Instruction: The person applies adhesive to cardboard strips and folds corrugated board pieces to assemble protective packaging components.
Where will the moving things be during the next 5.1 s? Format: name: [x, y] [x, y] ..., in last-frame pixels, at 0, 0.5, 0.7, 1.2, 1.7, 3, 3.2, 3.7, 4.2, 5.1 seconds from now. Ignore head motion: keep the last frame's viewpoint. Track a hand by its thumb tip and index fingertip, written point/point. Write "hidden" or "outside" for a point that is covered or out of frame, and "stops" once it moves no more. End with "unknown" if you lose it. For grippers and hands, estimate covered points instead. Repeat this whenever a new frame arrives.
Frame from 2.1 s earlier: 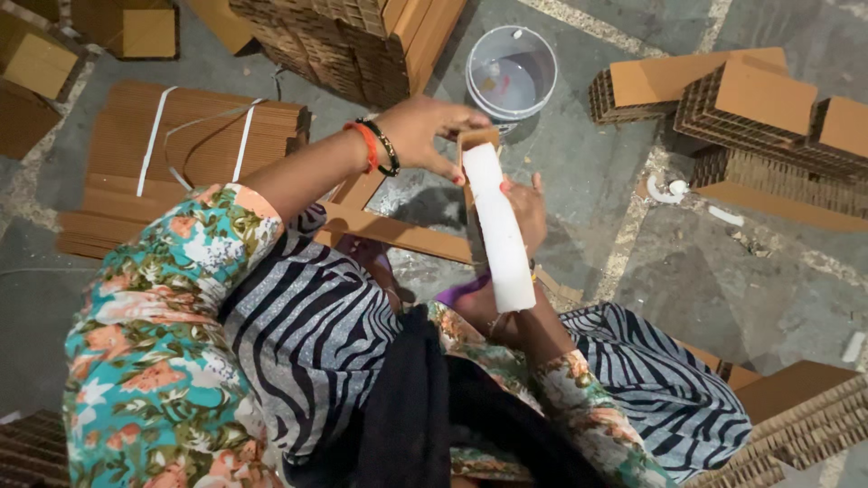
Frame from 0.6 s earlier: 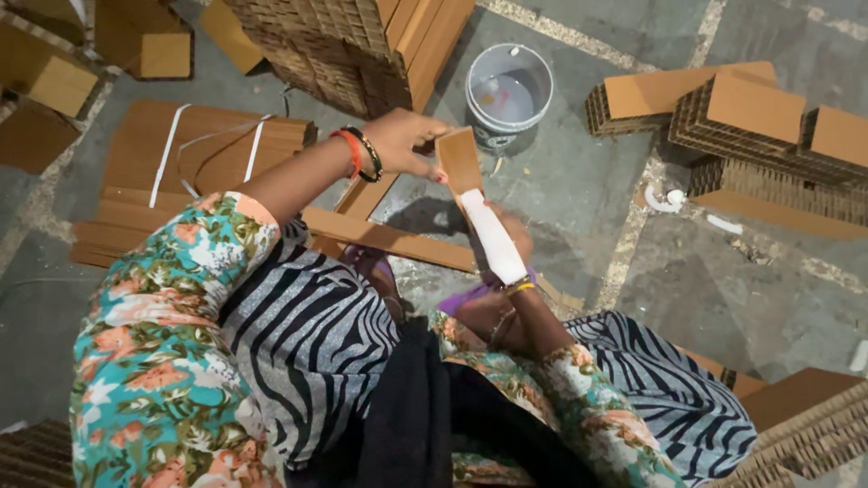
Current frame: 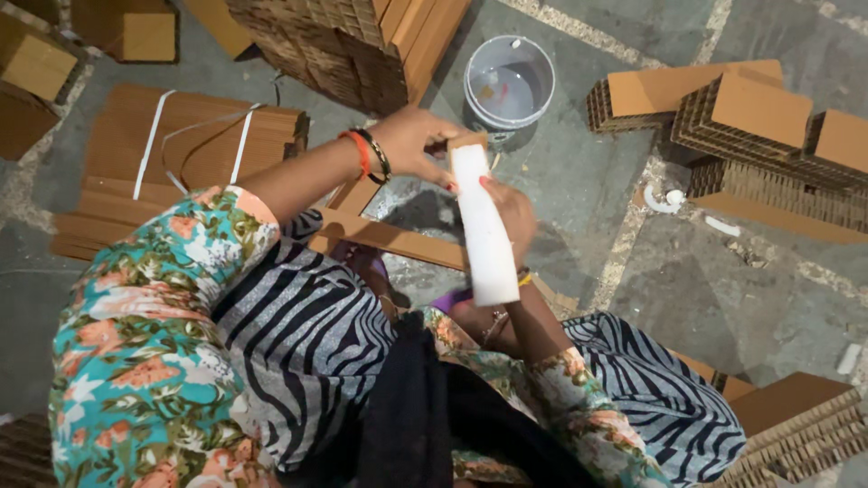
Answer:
white foam block: [484, 225] [498, 232] [500, 206] [490, 237] [548, 191] [544, 213] [579, 163] [488, 162] [481, 184] [477, 197]
brown angled cardboard strip: [461, 183] [460, 177] [453, 175] [452, 176] [463, 190] [476, 180] [475, 174] [451, 167] [439, 141] [431, 148]
left hand: [451, 191]/[473, 142] [435, 173]/[454, 123] [438, 171]/[463, 119] [431, 166]/[457, 121] [441, 186]/[479, 136] [453, 186]/[484, 136] [458, 183]/[483, 126] [441, 190]/[468, 130] [395, 147]/[416, 80] [418, 172]/[437, 106]
right hand: [471, 201]/[483, 184] [493, 223]/[491, 203] [503, 193]/[493, 168] [493, 233]/[481, 215] [504, 202]/[523, 169] [515, 226]/[522, 217] [525, 184]/[544, 170] [464, 187]/[487, 169] [475, 198]/[489, 185] [461, 191]/[474, 171]

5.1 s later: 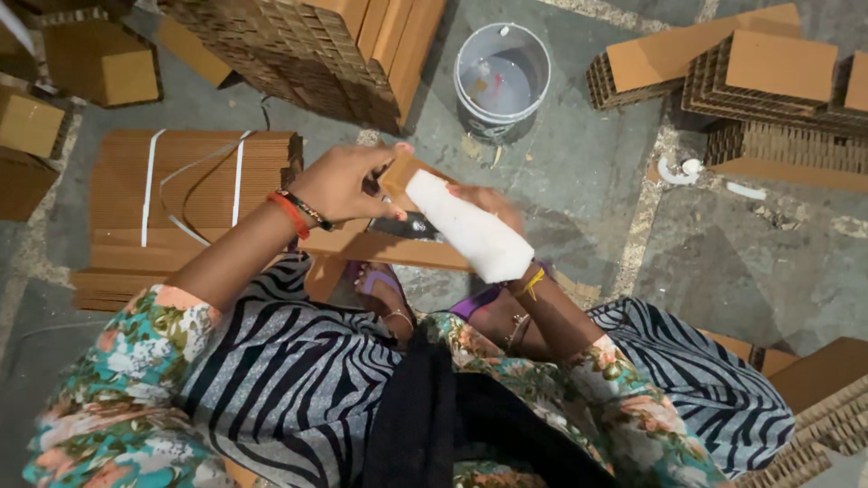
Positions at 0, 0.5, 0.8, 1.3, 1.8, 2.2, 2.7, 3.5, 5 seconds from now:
white foam block: [469, 225] [525, 210] [526, 201] [502, 203] [503, 213] [503, 184] [487, 189] [574, 190] [626, 225]
brown angled cardboard strip: [411, 190] [417, 185] [391, 199] [392, 211] [391, 212] [388, 212] [392, 212] [413, 211] [406, 170]
left hand: [401, 217]/[410, 145] [374, 197]/[371, 139] [328, 213]/[325, 158] [336, 230]/[337, 179] [330, 237]/[331, 184] [338, 237]/[333, 191] [326, 235]/[331, 184] [340, 238]/[339, 192] [537, 244]/[533, 226]
right hand: [452, 221]/[462, 198] [500, 216]/[511, 206] [500, 206]/[504, 203] [474, 208]/[479, 208] [476, 217]/[484, 210] [481, 210]/[490, 204] [471, 214]/[497, 205] [549, 205]/[552, 216] [641, 235]/[596, 221]

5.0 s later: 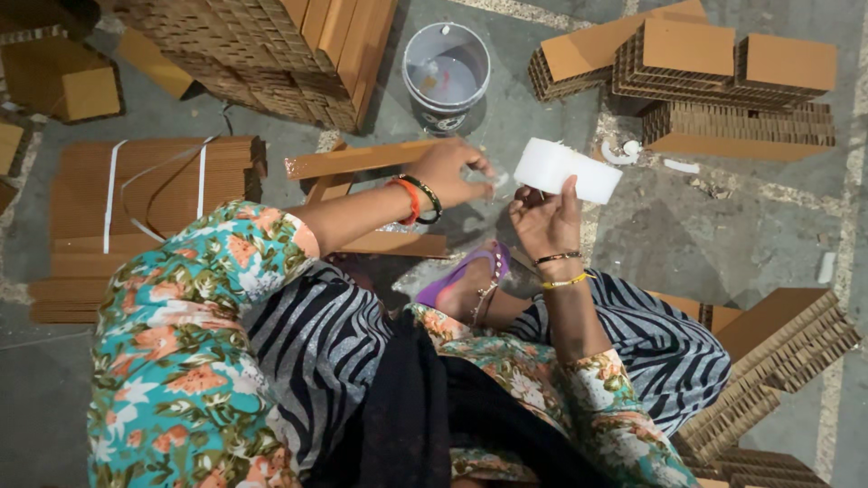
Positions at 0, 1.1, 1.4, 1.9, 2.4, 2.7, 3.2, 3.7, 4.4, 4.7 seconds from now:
white foam block: [567, 171] [554, 181] [552, 182] [563, 176] [542, 176] [568, 172] [645, 219] [642, 220] [634, 218] [627, 211]
left hand: [490, 193]/[486, 178] [483, 190]/[484, 172] [488, 186]/[487, 171] [458, 178]/[458, 164] [474, 202]/[472, 183] [467, 192]/[468, 185] [450, 226]/[448, 222] [449, 254]/[450, 247] [324, 146]/[320, 143] [95, 150]/[82, 142]
right hand: [580, 178]/[541, 172] [559, 186]/[529, 179] [556, 187]/[526, 182] [567, 182]/[536, 176] [539, 186]/[514, 180] [567, 180]/[543, 173] [644, 220]/[612, 218] [640, 223]/[613, 218] [631, 221]/[602, 224] [626, 210]/[598, 219]

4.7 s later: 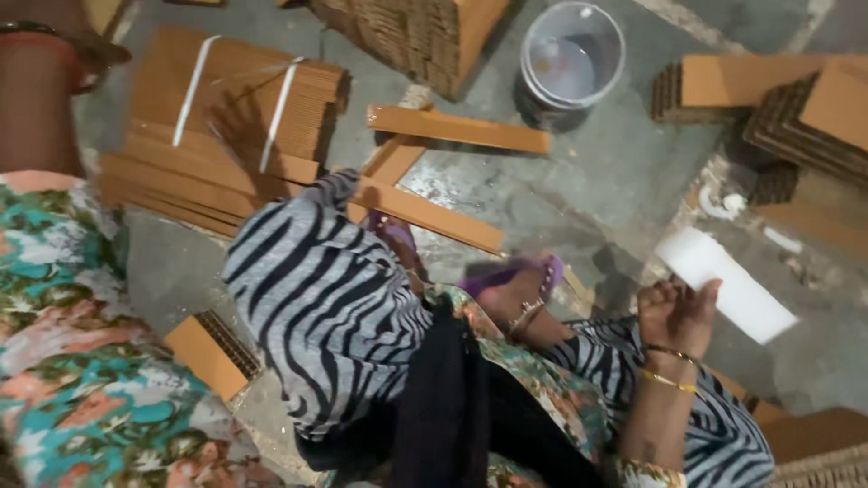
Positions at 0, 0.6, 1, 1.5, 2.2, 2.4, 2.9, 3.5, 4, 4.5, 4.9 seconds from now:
white foam block: [727, 285] [727, 274] [699, 169] [608, 56] [667, 88] [718, 144] [587, 226] [585, 239] [544, 243] [549, 254] [576, 238]
brown angled cardboard strip: [427, 214] [427, 214] [436, 190] [436, 211] [485, 221] [521, 223] [553, 213] [545, 210] [547, 166] [545, 173] [538, 200]
left hand: [226, 41]/[216, 27] [95, 176]/[74, 192] [362, 151]/[353, 139] [374, 187]/[373, 165] [445, 175]/[431, 159] [516, 174]/[505, 157] [573, 143]/[563, 146] [541, 195]/[560, 159] [525, 169]/[556, 119] [517, 172]/[541, 132] [534, 199]/[542, 162]
right hand: [726, 284]/[689, 280] [708, 267]/[681, 265] [658, 171]/[661, 161] [588, 88]/[616, 84] [647, 117]/[686, 103] [685, 162]/[704, 163] [561, 227]/[603, 211] [552, 204]/[591, 191] [526, 220]/[534, 208] [546, 237]/[544, 219] [581, 215]/[575, 193]

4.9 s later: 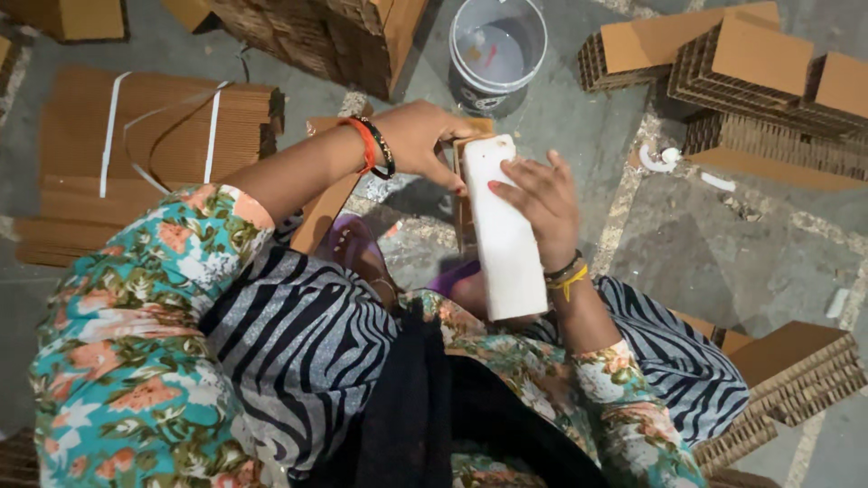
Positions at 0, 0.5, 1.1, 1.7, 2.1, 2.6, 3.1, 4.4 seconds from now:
white foam block: [505, 228] [498, 231] [553, 209] [544, 212] [568, 195] [617, 180] [614, 188] [525, 197]
brown angled cardboard strip: [462, 197] [470, 160] [468, 179] [497, 167] [506, 158] [526, 195] [523, 205] [438, 136]
left hand: [460, 195]/[463, 157] [453, 164]/[488, 122] [446, 169]/[482, 124] [469, 173]/[498, 127] [487, 180]/[506, 127] [518, 219]/[558, 171] [515, 218]/[559, 176] [395, 152]/[411, 75]
right hand: [505, 204]/[495, 184] [492, 216]/[489, 194] [508, 222]/[519, 194] [497, 214]/[507, 202] [528, 204]/[525, 200] [565, 201]/[561, 188] [556, 214]/[560, 206] [492, 194]/[499, 188]

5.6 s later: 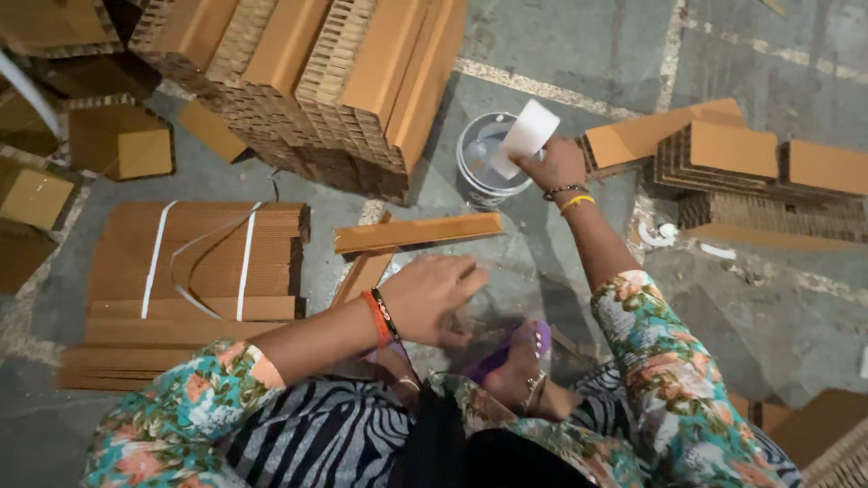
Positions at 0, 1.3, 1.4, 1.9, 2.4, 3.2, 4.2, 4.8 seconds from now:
white foam block: [523, 137] [489, 255] [486, 253] [495, 275] [488, 210] [488, 235] [495, 237] [506, 258]
brown angled cardboard strip: hidden [420, 249] [417, 241] [419, 234] [424, 241] [420, 229] [422, 225] [432, 241]
left hand: [465, 343]/[482, 279] [410, 263]/[436, 208] [396, 268]/[431, 197] [375, 246]/[396, 171] [412, 270]/[419, 186] [381, 242]/[374, 180] [416, 247]/[396, 190] [405, 253]/[400, 208]
right hand: [510, 161]/[534, 147] [457, 273]/[464, 263] [453, 268]/[460, 259] [470, 278]/[481, 271] [456, 242]/[470, 227] [472, 258]/[501, 247] [463, 236]/[473, 233] [490, 261]/[498, 255]

